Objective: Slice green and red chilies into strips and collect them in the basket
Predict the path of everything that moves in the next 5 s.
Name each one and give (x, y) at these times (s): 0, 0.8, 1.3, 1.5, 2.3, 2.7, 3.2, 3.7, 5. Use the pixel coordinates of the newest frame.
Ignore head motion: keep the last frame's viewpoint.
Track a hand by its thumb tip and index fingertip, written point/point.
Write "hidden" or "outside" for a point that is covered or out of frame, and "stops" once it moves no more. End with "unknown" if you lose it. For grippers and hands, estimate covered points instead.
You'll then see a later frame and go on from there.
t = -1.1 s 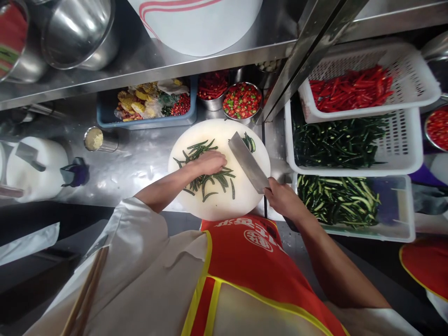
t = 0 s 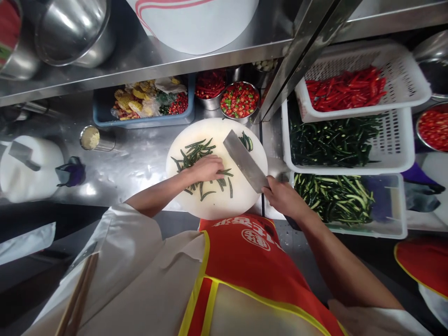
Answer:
left hand: (225, 173)/(222, 172) (232, 160)/(231, 164) (228, 169)/(229, 169) (224, 173)/(226, 174) (230, 160)/(231, 162) (231, 159)/(230, 163) (225, 163)/(225, 165) (227, 160)/(229, 163) (231, 165)/(232, 167)
right hand: (264, 187)/(265, 187) (270, 192)/(270, 193) (260, 181)/(261, 180) (262, 191)/(262, 191) (265, 192)/(266, 190) (254, 182)/(255, 180) (262, 193)/(262, 192) stops

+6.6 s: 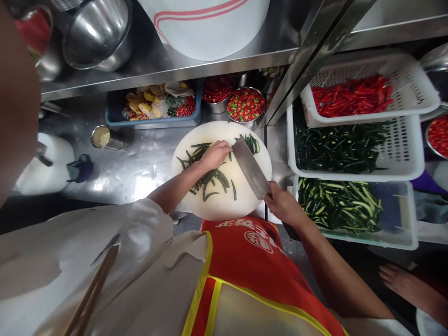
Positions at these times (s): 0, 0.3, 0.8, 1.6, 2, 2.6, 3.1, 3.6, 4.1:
steel cleaver: (251, 168) (250, 168) (244, 157) (250, 168) (255, 171) (247, 161) (252, 172) (256, 172) (248, 159)
left hand: (228, 154)/(233, 155) (235, 161)/(235, 164) (232, 165)/(232, 169) (234, 161)/(235, 164) (237, 161)/(236, 165) (221, 153)/(226, 152) (224, 159)/(226, 161) (235, 163)/(235, 167) (236, 184)/(241, 186)
right hand: (266, 195)/(265, 186) (267, 194)/(266, 191) (259, 184)/(260, 181) (267, 193)/(267, 192) (274, 197)/(274, 196) (264, 187)/(265, 186) (271, 198)/(272, 196) (277, 196)/(279, 195) (265, 184)/(266, 184)

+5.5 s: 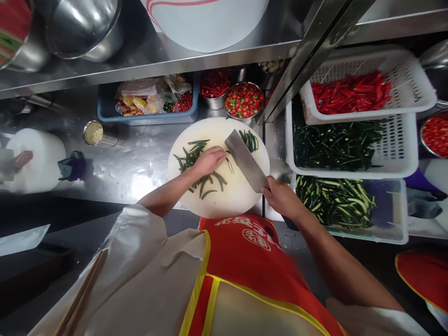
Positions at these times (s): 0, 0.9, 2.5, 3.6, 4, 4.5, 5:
steel cleaver: (246, 161) (248, 170) (245, 163) (244, 177) (248, 168) (250, 174) (240, 162)
left hand: (224, 158)/(225, 160) (229, 162)/(229, 165) (228, 164)/(231, 166) (212, 150)/(213, 150) (228, 165)/(228, 166) (229, 167)/(228, 170) (230, 169)/(230, 171)
right hand: (262, 188)/(263, 187) (265, 195)/(265, 195) (263, 188)/(263, 188) (263, 200)/(264, 200) (263, 195)/(263, 196) (268, 198)/(268, 197) (255, 186)/(256, 185)

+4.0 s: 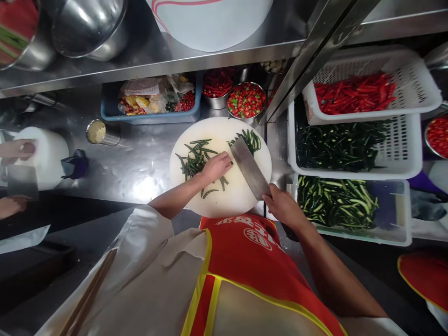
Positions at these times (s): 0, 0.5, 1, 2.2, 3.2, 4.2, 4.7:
steel cleaver: (250, 168) (252, 174) (242, 161) (252, 178) (243, 174) (244, 169) (244, 169)
left hand: (230, 165)/(230, 165) (231, 167)/(230, 170) (232, 169)/(232, 170) (231, 170)/(233, 172) (205, 136)/(209, 136) (228, 163)/(229, 165) (228, 163)/(229, 166)
right hand: (265, 195)/(265, 196) (270, 199)/(270, 197) (257, 186)/(258, 185) (270, 203)/(271, 201) (263, 198)/(264, 198) (261, 194)/(262, 193) (261, 194)/(263, 193)

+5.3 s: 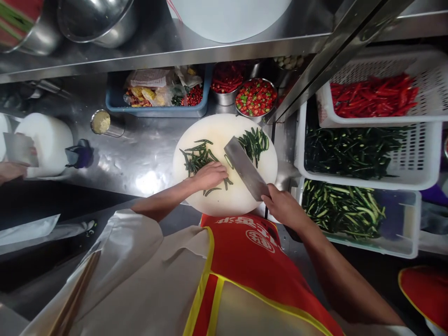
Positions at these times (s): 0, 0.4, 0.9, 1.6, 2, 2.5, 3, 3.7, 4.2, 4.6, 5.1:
steel cleaver: (246, 168) (251, 168) (250, 169) (246, 159) (251, 169) (242, 163) (246, 174) (253, 173) (246, 171) (249, 172) (251, 176)
long green chili: (225, 183) (225, 183) (225, 183) (225, 183) (225, 183) (225, 183) (231, 180) (233, 166) hidden hidden hidden
left hand: (225, 178)/(228, 177) (229, 163)/(231, 165) (233, 162)/(233, 165) (226, 165)/(226, 169) (229, 163)/(230, 166) (232, 162)/(232, 165) (230, 175)/(232, 176) (232, 163)/(231, 167) (211, 152)/(215, 154) (229, 168)/(231, 171) (233, 170)/(233, 173)
right hand: (263, 194)/(264, 192) (265, 195)/(266, 195) (264, 196)/(265, 196) (259, 188)/(260, 186) (264, 196)/(265, 196) (259, 188)/(260, 187) (264, 199)/(265, 199) (268, 197)/(269, 196) (265, 198)/(266, 197) (264, 199)/(265, 198) (269, 202)/(271, 202)

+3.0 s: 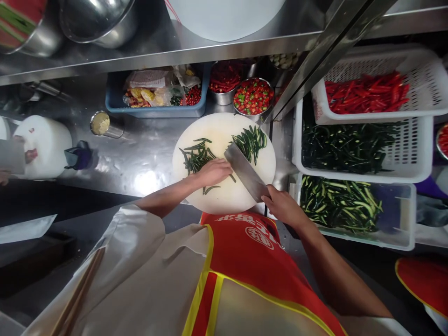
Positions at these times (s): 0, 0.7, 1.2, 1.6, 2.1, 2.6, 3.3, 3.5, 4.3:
steel cleaver: (246, 172) (252, 171) (245, 169) (248, 170) (250, 173) (239, 159) (247, 173) (246, 172) (235, 159)
long green chili: (231, 175) (233, 163) hidden hidden hidden hidden hidden hidden hidden
left hand: (229, 173)/(231, 174) (232, 161)/(231, 165) (210, 151)/(215, 152) (228, 166)/(230, 170) (232, 168)/(233, 171) (230, 167)/(231, 170) (224, 163)/(224, 167) (225, 168)/(225, 171) (227, 169)/(227, 173)
right hand: (264, 196)/(264, 196) (267, 193)/(269, 193) (264, 195)/(265, 194) (264, 196)/(264, 195) (269, 199)/(271, 199) (254, 183)/(255, 183) (261, 199)/(263, 198) (260, 199)/(262, 197) (250, 185)/(252, 183)

